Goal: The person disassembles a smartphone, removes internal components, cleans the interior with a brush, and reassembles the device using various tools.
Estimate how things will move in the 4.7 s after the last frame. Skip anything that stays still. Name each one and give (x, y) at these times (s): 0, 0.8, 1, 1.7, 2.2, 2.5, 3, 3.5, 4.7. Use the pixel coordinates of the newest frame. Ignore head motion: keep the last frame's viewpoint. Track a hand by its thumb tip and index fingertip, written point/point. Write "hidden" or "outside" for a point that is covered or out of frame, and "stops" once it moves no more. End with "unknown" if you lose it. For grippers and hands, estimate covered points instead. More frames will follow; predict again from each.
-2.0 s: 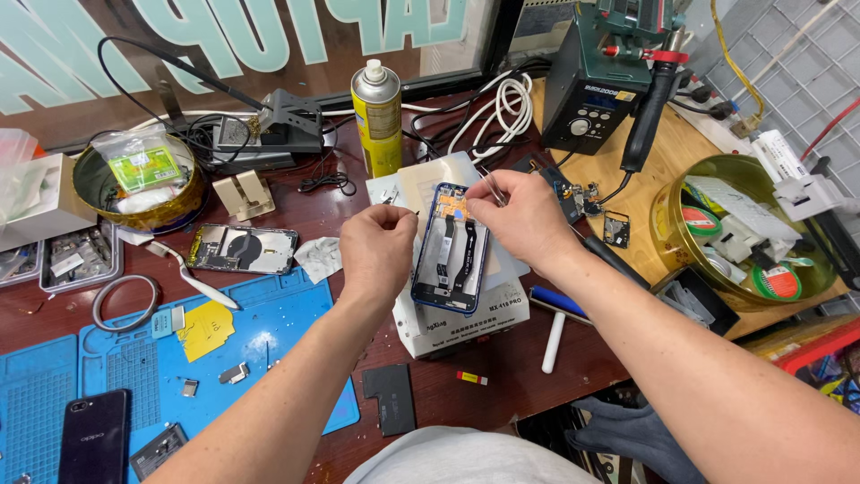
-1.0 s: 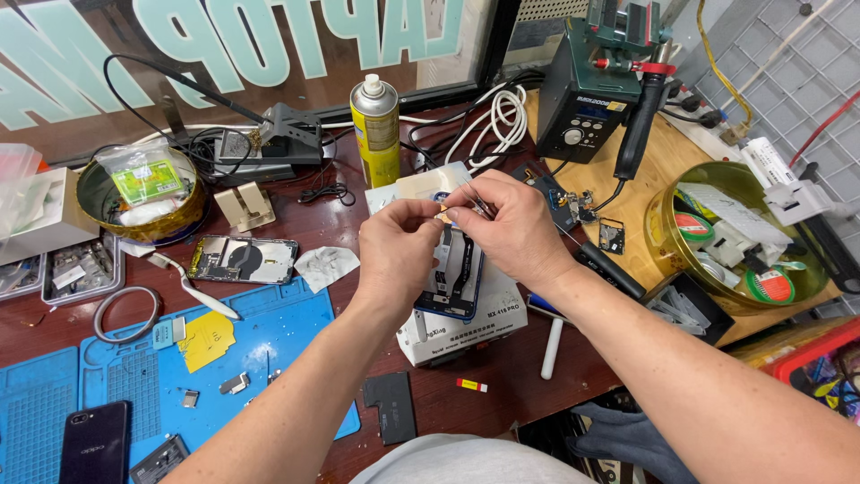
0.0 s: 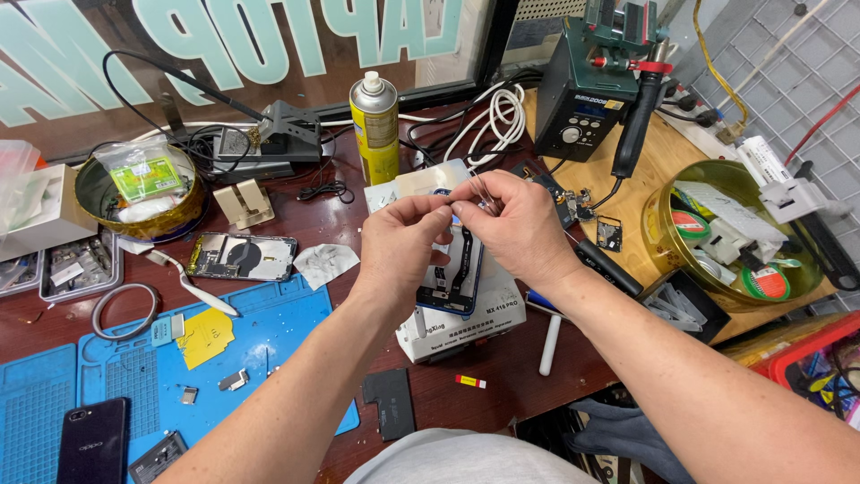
metal tweezers: (485, 196) (488, 195) (488, 195) (493, 196) (581, 139) (614, 181) (620, 216) (595, 198) (520, 205)
left hand: (449, 210)/(454, 209) (447, 206)/(456, 205) (448, 205)/(455, 206) (451, 206)/(455, 215) (438, 204)/(440, 202) (441, 195)/(442, 193) (477, 178)/(479, 175) (486, 183)/(486, 184) (488, 259)/(440, 189)
right hand: (460, 205)/(459, 201) (458, 207)/(460, 200) (459, 207)/(458, 198) (463, 204)/(460, 198) (556, 147)/(556, 146) (591, 185)/(592, 186) (599, 217)/(599, 221) (579, 206)/(580, 203) (501, 213)/(501, 216)

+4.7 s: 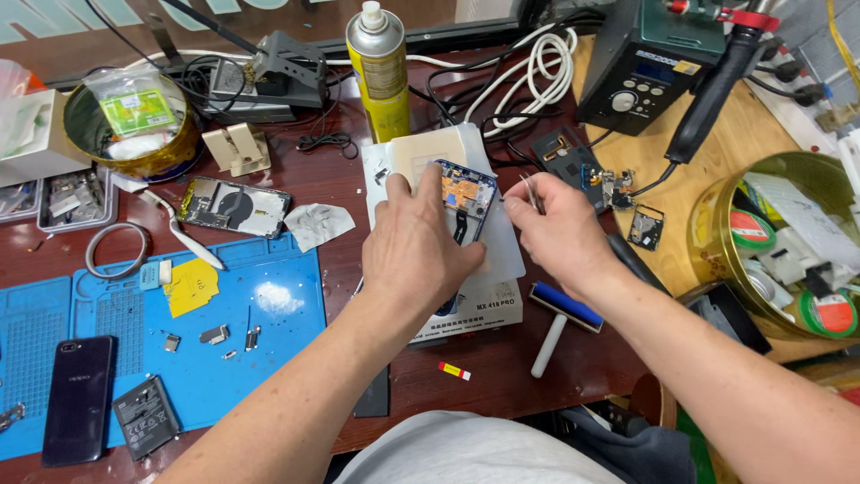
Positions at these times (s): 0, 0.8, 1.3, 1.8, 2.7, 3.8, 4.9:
blue smartphone frame with flex cables: (458, 226) (453, 220) (451, 221) (440, 227) (439, 234) stops
metal tweezers: (532, 195) (532, 256) (532, 260) (560, 212) hidden hidden hidden
left hand: (476, 259)/(434, 167) (469, 260)/(438, 183) (477, 271)/(431, 179) (411, 228)/(402, 191) (410, 219)/(413, 195) (405, 225)/(419, 195) (408, 222)/(414, 203)
right hand: (507, 203)/(507, 205) (514, 262)/(515, 251) (515, 262)/(513, 248) (545, 220)/(540, 207) (434, 196)/(436, 196) stops

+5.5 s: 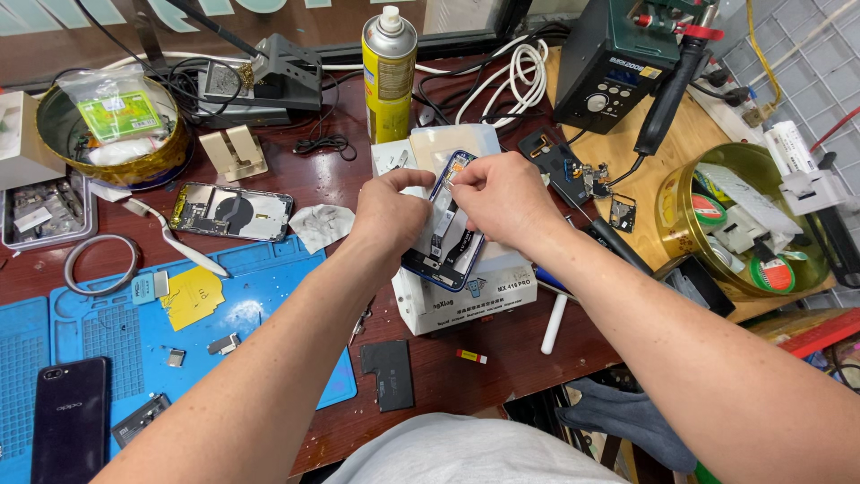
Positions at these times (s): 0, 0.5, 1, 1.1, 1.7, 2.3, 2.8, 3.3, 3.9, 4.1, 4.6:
metal tweezers: hidden hidden hidden hidden hidden hidden (536, 140) (565, 111) (575, 124) (588, 120) (588, 136)
tiny black phone component: hidden hidden hidden hidden hidden hidden (465, 130) (510, 129) (518, 139) (521, 133) (529, 151)
left hand: (426, 213)/(438, 181) (424, 216)/(439, 182) (421, 215)/(437, 181) (423, 214)/(437, 180) (434, 195)/(436, 181) (445, 174)/(431, 176) (461, 139)/(456, 149) (499, 135)/(486, 150) (510, 148)/(502, 153) (507, 148)/(503, 152) (520, 156)/(514, 162)
right hand: (457, 190)/(452, 193) (456, 188)/(454, 189) (447, 196)/(453, 194) (449, 194)/(455, 195) (458, 188)/(462, 186) (482, 176)/(484, 175) (501, 141)/(498, 138) (537, 118)/(523, 118) (545, 134)/(533, 127) (561, 135)/(544, 125) (550, 153)/(542, 137)

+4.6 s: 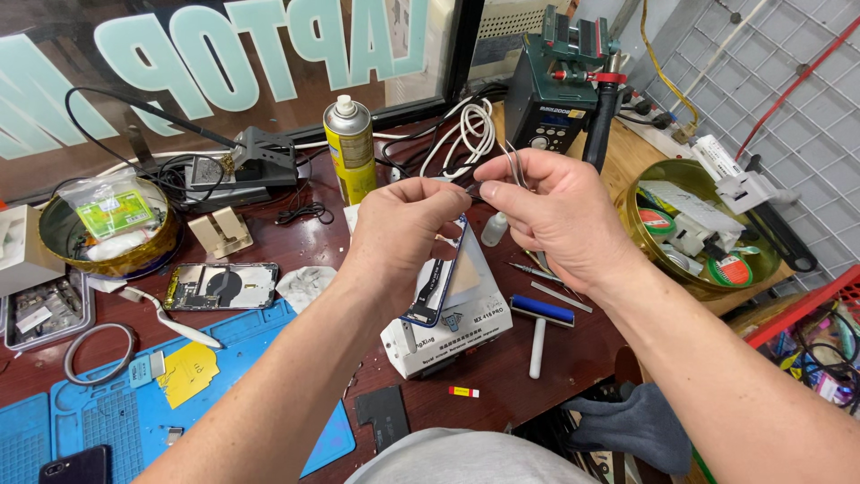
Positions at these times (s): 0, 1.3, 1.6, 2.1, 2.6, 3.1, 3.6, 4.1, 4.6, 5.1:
metal tweezers: (517, 172) (533, 230) (506, 238) (501, 240) (504, 241) (534, 215) (505, 192) (495, 199) (512, 214) (506, 240)
left hand: (466, 196)/(463, 202) (429, 217)/(429, 216) (417, 234)/(416, 229) (417, 243)/(416, 235) (412, 248)/(412, 240) (393, 255)/(387, 246) (413, 257)/(406, 236) (412, 254)/(410, 237) (412, 255)/(419, 242) (407, 263)/(425, 243)
right hand: (490, 190)/(482, 178) (518, 245)/(518, 247) (500, 255)/(497, 251) (491, 256)/(492, 247) (493, 257)/(491, 250) (520, 228)/(513, 218) (489, 199)/(486, 197) (480, 215)/(475, 211) (496, 234)/(495, 232) (488, 258)/(489, 257)

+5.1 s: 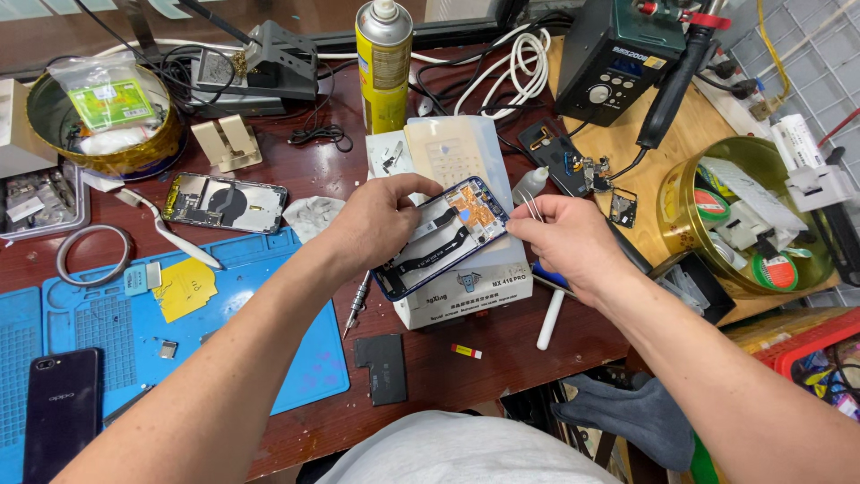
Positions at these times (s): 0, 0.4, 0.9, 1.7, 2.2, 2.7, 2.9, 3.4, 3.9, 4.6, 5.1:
left hand: (417, 215)/(441, 195) (424, 220)/(448, 202) (421, 221)/(454, 192) (423, 220)/(449, 199) (425, 224)/(448, 202) (426, 221)/(418, 192) (429, 222)/(415, 221) (422, 214)/(418, 219) (428, 207)/(423, 215) (465, 234)/(423, 183) (470, 284)/(435, 206)
right hand: (508, 225)/(509, 224) (509, 224)/(509, 224) (505, 226)/(505, 226) (504, 234)/(503, 234) (510, 234)/(508, 234) (513, 236)/(512, 233) (512, 235)/(511, 232) (514, 233)/(513, 228) (514, 236)/(515, 231) (480, 208)/(479, 200) (478, 208)/(478, 199)

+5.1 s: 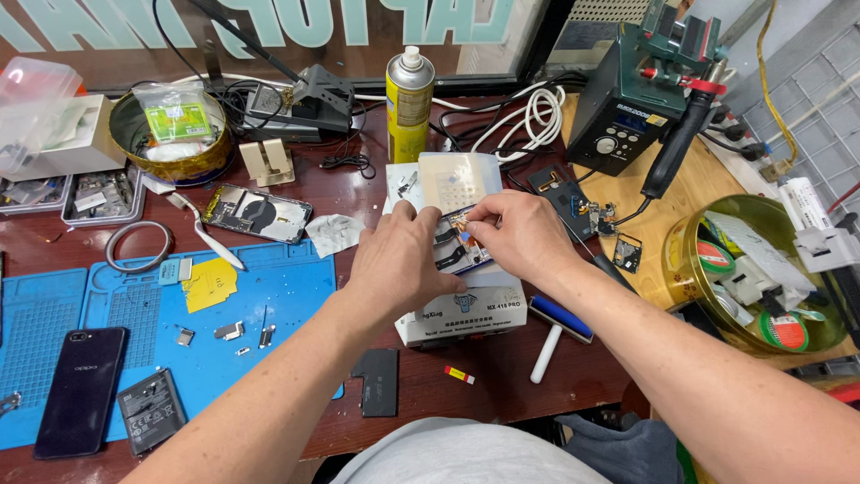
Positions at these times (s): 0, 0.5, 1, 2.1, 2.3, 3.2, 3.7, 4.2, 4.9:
blue smartphone frame with flex cables: (443, 243) (443, 244) (437, 252) (443, 200) (451, 195) (452, 206) (446, 221) stops
metal tweezers: hidden hidden hidden (542, 151) (542, 137) (549, 97) (542, 117) (547, 123) (545, 126)
left hand: (460, 295)/(434, 224) (461, 294)/(430, 223) (415, 228)/(412, 225) (413, 155)/(479, 176) (431, 164)/(478, 181) (414, 136)/(521, 177) (414, 153)/(512, 181) (419, 157)/(514, 186) (419, 156)/(512, 188)
right hand: (472, 229)/(473, 221) (468, 231)/(474, 229) (491, 219)/(493, 215) (524, 156)/(520, 153) (524, 143)/(517, 140) (536, 105)/(514, 101) (530, 125)/(509, 122) (536, 127)/(514, 125) (536, 136)/(516, 129)

